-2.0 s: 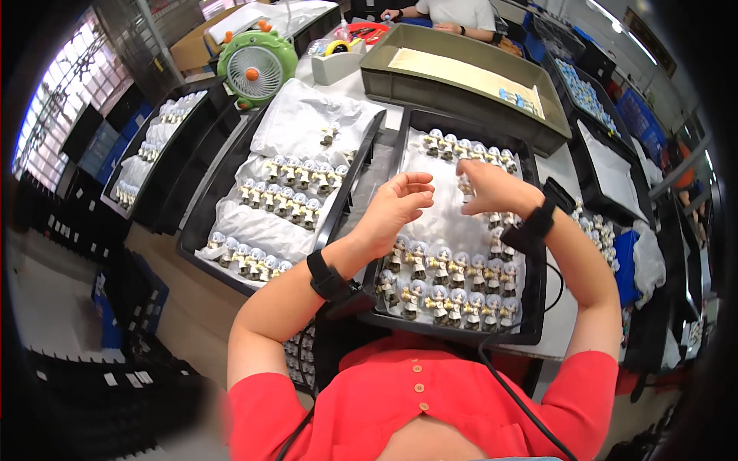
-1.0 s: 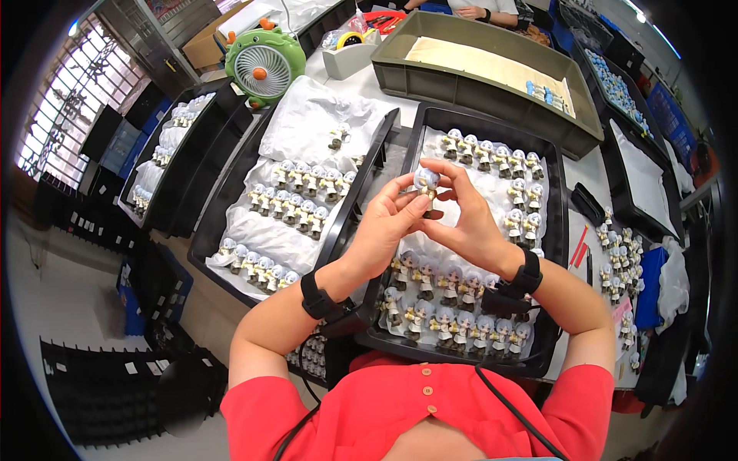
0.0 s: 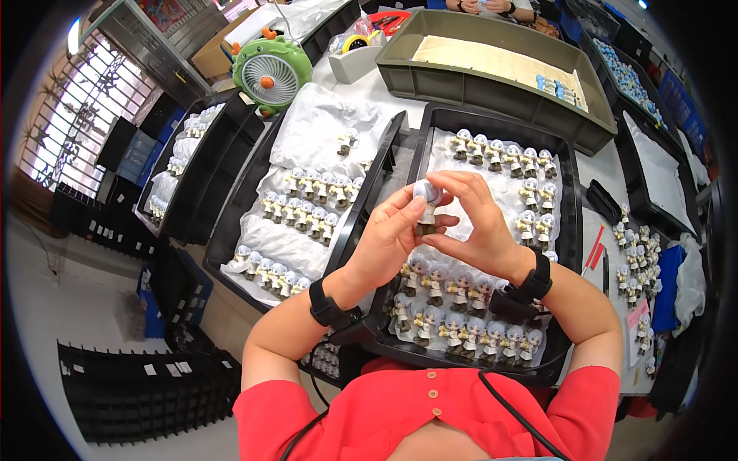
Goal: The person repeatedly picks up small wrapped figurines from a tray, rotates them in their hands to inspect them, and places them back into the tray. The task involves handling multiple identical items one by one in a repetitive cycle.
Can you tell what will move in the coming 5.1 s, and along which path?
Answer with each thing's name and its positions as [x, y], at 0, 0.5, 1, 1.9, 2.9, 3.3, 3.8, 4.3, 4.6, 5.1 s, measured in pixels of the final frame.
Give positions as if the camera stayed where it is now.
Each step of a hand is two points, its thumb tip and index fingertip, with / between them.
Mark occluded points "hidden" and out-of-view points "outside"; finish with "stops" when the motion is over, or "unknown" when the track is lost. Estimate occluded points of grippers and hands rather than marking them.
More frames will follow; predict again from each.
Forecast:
small white-haired figurine: [426, 205] [423, 200] [422, 195] [421, 198] [290, 176] [290, 176] [281, 183] stops
small white-haired figurine: [435, 282] [435, 282] [435, 282] [435, 282] [435, 282] [435, 282] [435, 282] [434, 278] [439, 240] [425, 205]
left hand: [418, 197]/[438, 182] [409, 189]/[436, 175] [404, 187]/[429, 170] [433, 209]/[428, 170] [295, 175]/[288, 165] [294, 174]/[289, 165] [300, 151]/[299, 141] [438, 210]/[443, 195] [428, 206]/[431, 182] [432, 208]/[424, 172]
right hand: [435, 236]/[431, 178] [435, 233]/[437, 170] [438, 225]/[441, 190] [443, 214]/[442, 194] [453, 204]/[452, 198] [455, 198]/[454, 191] [467, 251]/[469, 234] [431, 291]/[434, 254] [436, 249]/[435, 213] [429, 241]/[431, 174]

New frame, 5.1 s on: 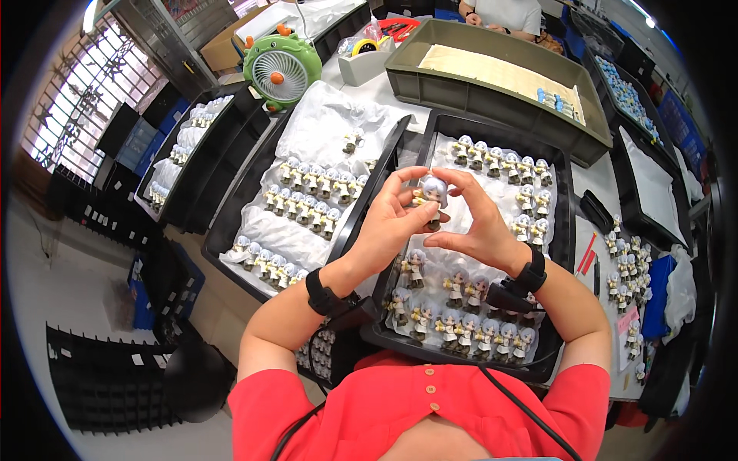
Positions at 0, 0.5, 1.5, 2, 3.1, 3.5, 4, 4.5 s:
small white-haired figurine: [430, 199] [430, 194] [436, 203] [440, 201] [425, 195] [426, 194] [419, 189] [436, 199]
left hand: [435, 204]/[428, 171] [430, 204]/[419, 172] [439, 203]/[450, 187] [427, 191]/[450, 177] [401, 175]/[441, 186] [408, 178]/[437, 187] [413, 183]/[427, 172] [438, 216]/[440, 178]
right hand: [431, 236]/[436, 172] [433, 231]/[438, 168] [432, 233]/[435, 175] [431, 236]/[447, 159] [438, 219]/[442, 196] [436, 222]/[443, 198] [438, 218]/[440, 196] [441, 215]/[439, 177]

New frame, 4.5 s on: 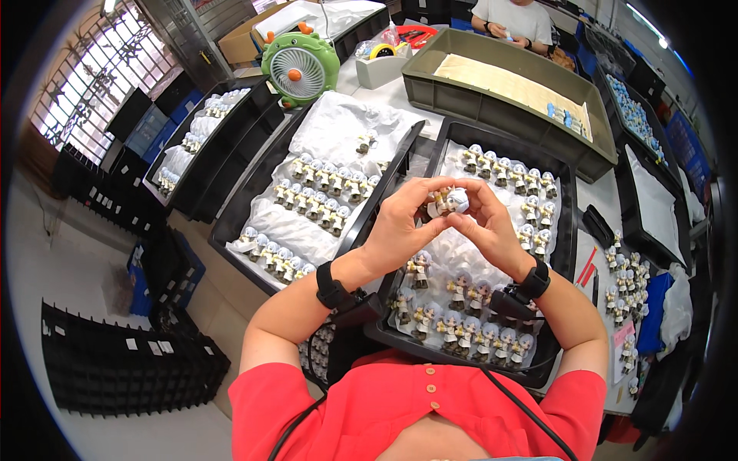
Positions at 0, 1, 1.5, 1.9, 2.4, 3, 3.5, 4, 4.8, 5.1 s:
small white-haired figurine: [302, 166] [302, 166] [302, 166] [302, 166] [302, 166] [317, 179] [313, 172] [308, 169] [299, 165] [299, 165]
small white-haired figurine: [447, 202] [298, 160] [297, 158] [297, 158] [301, 158] [291, 160] stops
small white-haired figurine: [367, 143] [367, 143] [367, 143] [367, 143] [367, 143] [367, 143] [367, 143] [368, 141] [448, 160] [494, 189]
white tissue paper sheet: [351, 133] [351, 133] [351, 133] [351, 133] [351, 133] [351, 133] [351, 133] [351, 133] [351, 133] [333, 121]
left hand: [446, 219]/[451, 183] [294, 158]/[291, 147] [293, 157]/[294, 154] [293, 159]/[297, 155] [301, 158]/[303, 146] [316, 190]/[326, 162] [308, 184]/[317, 156] [367, 137]/[370, 126] [466, 162]/[459, 151] [425, 103]/[422, 91]
right hand: [449, 219]/[450, 182] [455, 225]/[446, 206] [453, 227]/[446, 214] [452, 229]/[446, 218] [454, 229]/[447, 217] [453, 230]/[447, 219] [454, 229]/[448, 218] [454, 235]/[450, 226] [442, 174]/[445, 141] [488, 194]/[486, 171]

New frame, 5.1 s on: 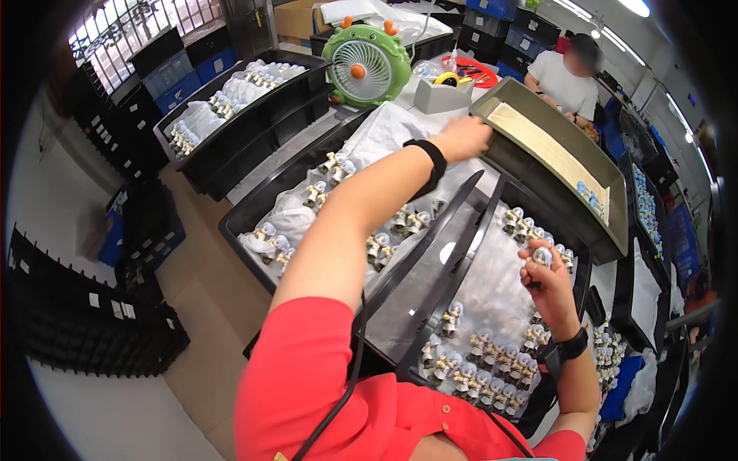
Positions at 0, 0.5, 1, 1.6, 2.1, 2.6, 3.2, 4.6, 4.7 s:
small white-haired figurine: [540, 265] [544, 284] [543, 284] [493, 248] [481, 246] [413, 195] [389, 225] [407, 231] [404, 233]
white tissue paper sheet: [394, 138] [425, 166] [414, 162] [349, 227] [336, 232] [336, 233] [347, 238] [338, 232] [336, 232]
left hand: [484, 153]/[484, 139] [447, 143]/[443, 141] [425, 147]/[421, 140] [379, 218]/[394, 182] [317, 232]/[325, 196] [257, 226]/[282, 202] [353, 226]/[354, 212] [354, 269]/[380, 250] [347, 272]/[373, 251]
right hand: [531, 266]/[532, 243] [537, 284]/[538, 262] [535, 284]/[535, 263] [478, 250]/[473, 224] [465, 253]/[459, 227] [395, 207]/[391, 185] [385, 241]/[380, 218] [409, 222]/[403, 214] [407, 223]/[401, 216]

